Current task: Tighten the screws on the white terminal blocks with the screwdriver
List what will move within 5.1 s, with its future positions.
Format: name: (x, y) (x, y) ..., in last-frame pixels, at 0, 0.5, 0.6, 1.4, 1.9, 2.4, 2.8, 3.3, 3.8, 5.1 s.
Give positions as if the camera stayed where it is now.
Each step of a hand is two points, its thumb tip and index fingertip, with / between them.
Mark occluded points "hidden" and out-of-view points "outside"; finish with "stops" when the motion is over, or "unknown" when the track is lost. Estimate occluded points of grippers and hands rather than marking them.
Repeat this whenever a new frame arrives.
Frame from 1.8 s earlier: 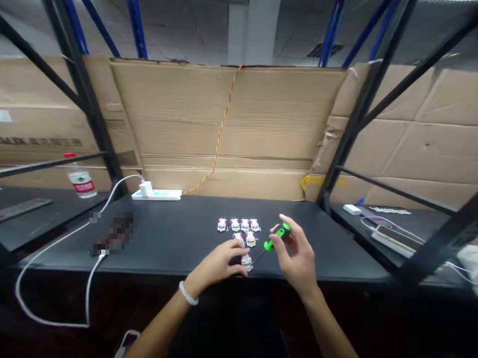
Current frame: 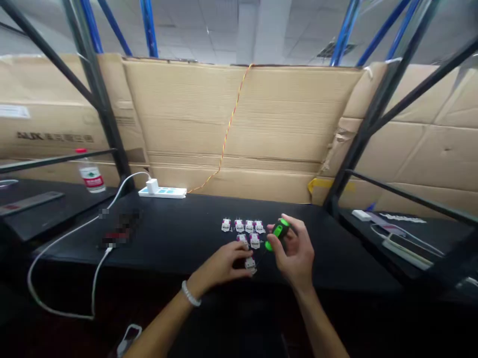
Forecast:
right hand: (273, 233)/(281, 217) (273, 234)/(280, 218) (276, 232)/(283, 218) (276, 230)/(282, 215) (283, 230)/(287, 209) (283, 233)/(282, 211) (284, 233)/(288, 209) (282, 232)/(286, 212) (282, 233)/(283, 214) (286, 232)/(286, 211)

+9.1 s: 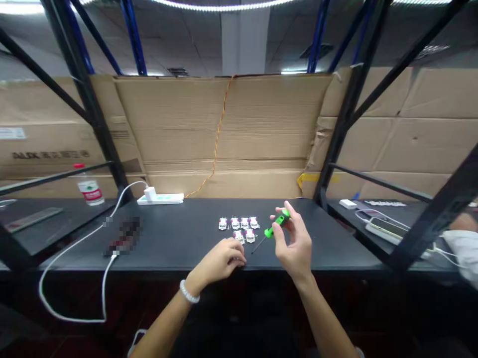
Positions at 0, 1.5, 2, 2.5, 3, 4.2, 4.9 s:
green and black screwdriver: (273, 228) (272, 228) (273, 229) (265, 228) (262, 230) (253, 233) (252, 233)
left hand: (244, 261)/(246, 268) (240, 252)/(238, 256) (244, 252)/(244, 253) (226, 258)/(234, 246) (236, 259)/(240, 248) (239, 259)/(241, 252) (239, 260)/(241, 252)
right hand: (276, 224)/(284, 203) (273, 225)/(279, 204) (274, 226)/(280, 205) (264, 228)/(272, 208) (261, 228)/(269, 209) (253, 233)/(259, 213) (256, 231)/(256, 213)

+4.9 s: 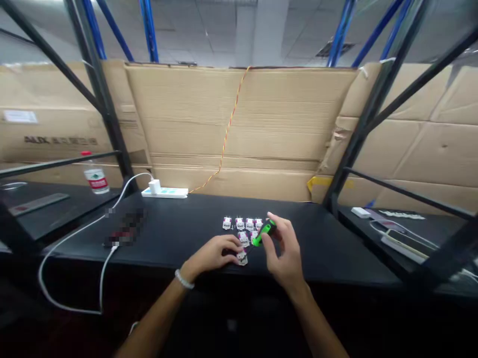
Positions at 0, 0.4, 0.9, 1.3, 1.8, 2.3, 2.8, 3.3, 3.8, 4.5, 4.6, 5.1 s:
right hand: (265, 236)/(266, 216) (263, 235)/(264, 218) (253, 229)/(255, 215) (254, 228)/(256, 215) (255, 224)/(259, 206) (258, 226)/(259, 207) (266, 228)/(261, 206) (258, 229)/(257, 211) (261, 226)/(261, 205) (266, 229)/(260, 209) (262, 229)/(258, 212) (264, 228)/(256, 210)

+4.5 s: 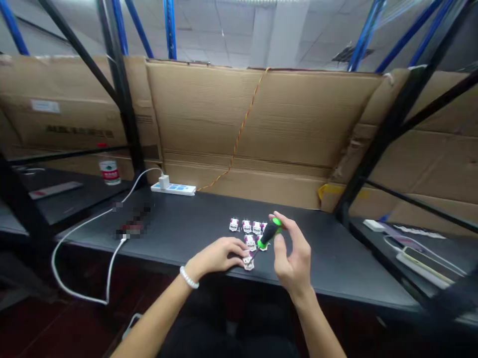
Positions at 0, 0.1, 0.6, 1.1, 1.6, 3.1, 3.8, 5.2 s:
green and black screwdriver: (267, 237) (265, 238) (266, 238) (266, 237) (268, 238) (271, 244) (275, 240) (280, 239)
white terminal block: (249, 263) (249, 262) (249, 262) (248, 263) (248, 263) (249, 263) (248, 262) (239, 261)
right hand: (279, 235)/(275, 214) (275, 235)/(272, 217) (277, 234)/(270, 215) (267, 231)/(271, 215) (266, 228)/(273, 216) (280, 241)/(284, 225) (277, 242)/(286, 221) (279, 230)/(291, 224)

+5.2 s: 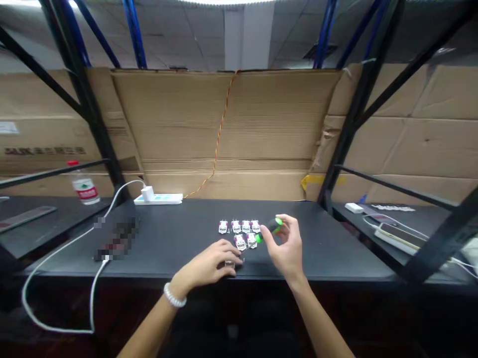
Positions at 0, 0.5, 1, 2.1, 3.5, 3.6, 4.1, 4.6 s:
green and black screwdriver: (264, 235) (265, 235) (284, 230) (287, 229) stops
left hand: (236, 273)/(244, 268) (236, 273)/(243, 268) (242, 270)/(251, 263) (229, 251)/(232, 252) (232, 254)/(234, 257) (230, 254)/(235, 252) (226, 254)/(238, 253) (227, 249)/(235, 249)
right hand: (263, 227)/(274, 219) (264, 227)/(277, 219) (283, 220)/(299, 214) (286, 220)/(299, 213) stops

